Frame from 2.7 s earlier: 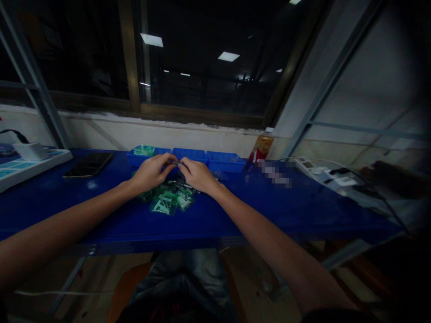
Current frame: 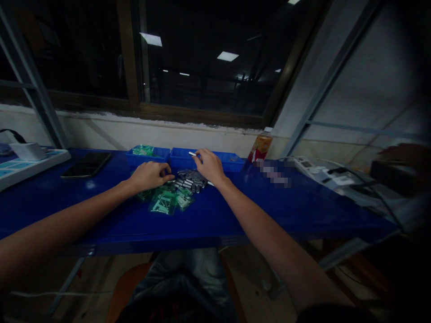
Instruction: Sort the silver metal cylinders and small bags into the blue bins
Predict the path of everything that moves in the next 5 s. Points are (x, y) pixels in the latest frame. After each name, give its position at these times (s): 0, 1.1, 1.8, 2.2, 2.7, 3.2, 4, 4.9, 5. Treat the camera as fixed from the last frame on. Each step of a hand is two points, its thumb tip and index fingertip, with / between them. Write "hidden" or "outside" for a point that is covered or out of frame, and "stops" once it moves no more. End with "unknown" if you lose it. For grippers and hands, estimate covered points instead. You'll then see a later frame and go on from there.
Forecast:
silver metal cylinder: (172, 179) (172, 168) (176, 167) (176, 166) (176, 165) (176, 165) (176, 164) (183, 159) (192, 155)
left hand: (174, 176)/(171, 174) (169, 168)/(168, 172) (173, 170)/(175, 166) (172, 166)/(173, 167) (173, 169)/(175, 163) (173, 165)/(171, 168) (174, 166)/(175, 162) (175, 172)/(180, 168) (173, 176)/(181, 174)
right hand: (194, 157)/(194, 155) (174, 174)/(173, 166) (176, 168)/(177, 171) (175, 171)/(176, 165) (177, 165)/(178, 169) (176, 169)/(176, 167) (178, 166)/(177, 167) (185, 159)/(185, 162) (192, 157)/(193, 157)

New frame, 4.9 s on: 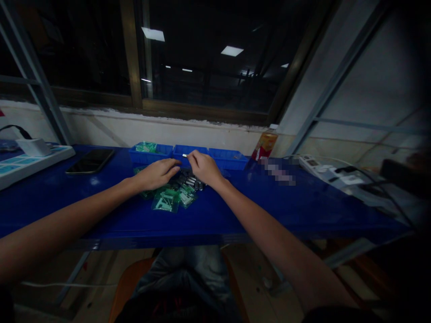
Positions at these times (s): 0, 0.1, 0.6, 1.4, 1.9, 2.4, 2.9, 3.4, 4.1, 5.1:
silver metal cylinder: (187, 156) (195, 152) hidden hidden hidden hidden hidden hidden hidden hidden
silver metal cylinder: hidden hidden (178, 177) (180, 165) (179, 162) stops
left hand: (178, 169)/(183, 165) (176, 173)/(184, 171) (174, 178)/(173, 177) (176, 164)/(175, 166) (178, 164)/(179, 161) (176, 161)/(173, 167) (176, 161)/(177, 161) stops
right hand: (188, 156)/(188, 160) (195, 154)/(197, 155) (205, 156)/(208, 154) (181, 169)/(181, 167) (181, 164)/(180, 166) (180, 166)/(180, 164) (179, 165)/(180, 162) (182, 162)/(182, 166) stops

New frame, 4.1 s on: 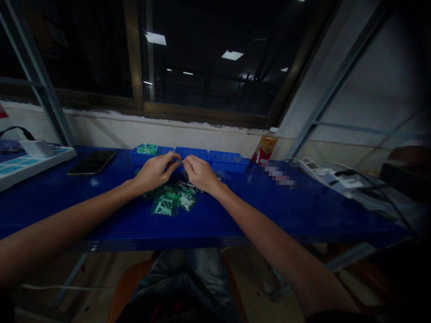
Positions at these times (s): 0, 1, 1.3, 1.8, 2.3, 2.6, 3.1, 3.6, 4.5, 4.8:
silver metal cylinder: (182, 161) (181, 162) (180, 162) (181, 161) (203, 154) hidden hidden hidden hidden hidden
silver metal cylinder: hidden hidden hidden hidden hidden hidden (184, 172) (179, 174) (181, 164) (181, 164)
left hand: (178, 164)/(180, 160) (178, 164)/(179, 161) (177, 163)/(177, 164) (178, 163)/(178, 161) (180, 177)/(187, 171) (179, 179)/(187, 179) (178, 176)/(183, 177) (175, 173)/(176, 174) (178, 165)/(178, 164) (178, 164)/(178, 164)
right hand: (183, 162)/(183, 168) (182, 164)/(181, 166) (180, 167)/(180, 162) (181, 165)/(180, 163) (202, 156)/(202, 155) (206, 156)/(207, 157) (204, 156)/(206, 157) (196, 159)/(198, 160) (181, 168)/(182, 168) (182, 167)/(182, 167)

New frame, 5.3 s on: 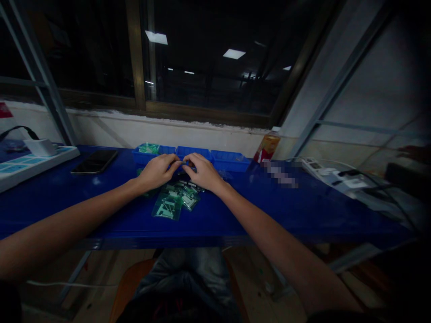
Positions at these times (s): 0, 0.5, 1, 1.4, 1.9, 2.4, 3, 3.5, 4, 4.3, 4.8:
silver metal cylinder: hidden hidden hidden hidden (181, 172) (181, 168) (183, 164) stops
left hand: (180, 162)/(179, 166) (180, 162)/(180, 163) (181, 163)/(181, 161) (181, 165)/(178, 170) (178, 173)/(176, 173) (179, 166)/(176, 172) stops
right hand: (184, 167)/(183, 164) (183, 167)/(183, 161) (184, 163)/(184, 165) (187, 159)/(186, 162) (203, 153)/(206, 153) (183, 170)/(183, 167) (185, 164)/(185, 168) (184, 166)/(184, 166) (183, 168)/(183, 161) (184, 166)/(184, 163) (184, 162)/(184, 166)

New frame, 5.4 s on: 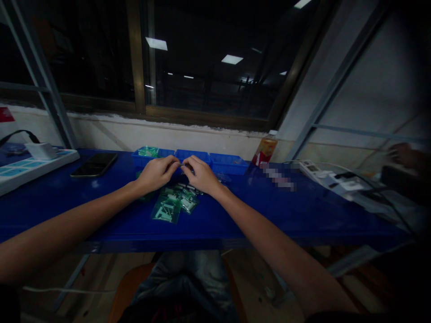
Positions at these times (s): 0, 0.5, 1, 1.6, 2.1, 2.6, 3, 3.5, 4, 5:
left hand: (178, 164)/(179, 165) (179, 165)/(180, 164) (179, 167)/(181, 161) (178, 165)/(177, 169) (178, 164)/(179, 162) (180, 166)/(181, 161) (179, 164)/(179, 165) (177, 163)/(178, 165) (183, 181)/(182, 181) (173, 178)/(174, 180)
right hand: (182, 167)/(182, 168) (180, 170)/(182, 163) (183, 168)/(182, 166) (181, 170)/(182, 167) (182, 166)/(182, 164) (185, 163)/(184, 168) (183, 167)/(182, 165) (181, 169)/(181, 162) (197, 154)/(199, 147) (180, 173)/(178, 175)

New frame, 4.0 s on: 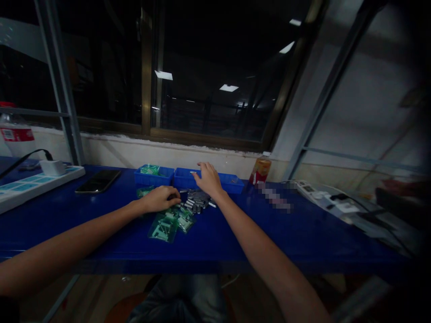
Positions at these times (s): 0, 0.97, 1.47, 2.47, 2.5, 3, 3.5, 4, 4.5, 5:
silver metal cylinder: (181, 202) (174, 197) (176, 186) (177, 184) (177, 183) (178, 181) (178, 180) (179, 181) (200, 173) hidden
left hand: (181, 199)/(180, 199) (171, 195)/(172, 197) (174, 184)/(175, 187) (174, 182)/(174, 184) (174, 181)/(175, 183) (174, 181)/(175, 181) (175, 183)/(177, 179) (175, 182)/(175, 184) (180, 197)/(182, 193) (182, 191)/(188, 181)
right hand: (195, 173)/(197, 167) (178, 191)/(176, 193) (174, 194)/(178, 188) (177, 186)/(178, 184) (177, 186)/(178, 184) (177, 185)/(178, 181) (180, 181)/(178, 184) (179, 183)/(177, 182) (200, 172)/(201, 174) (194, 183)/(192, 183)

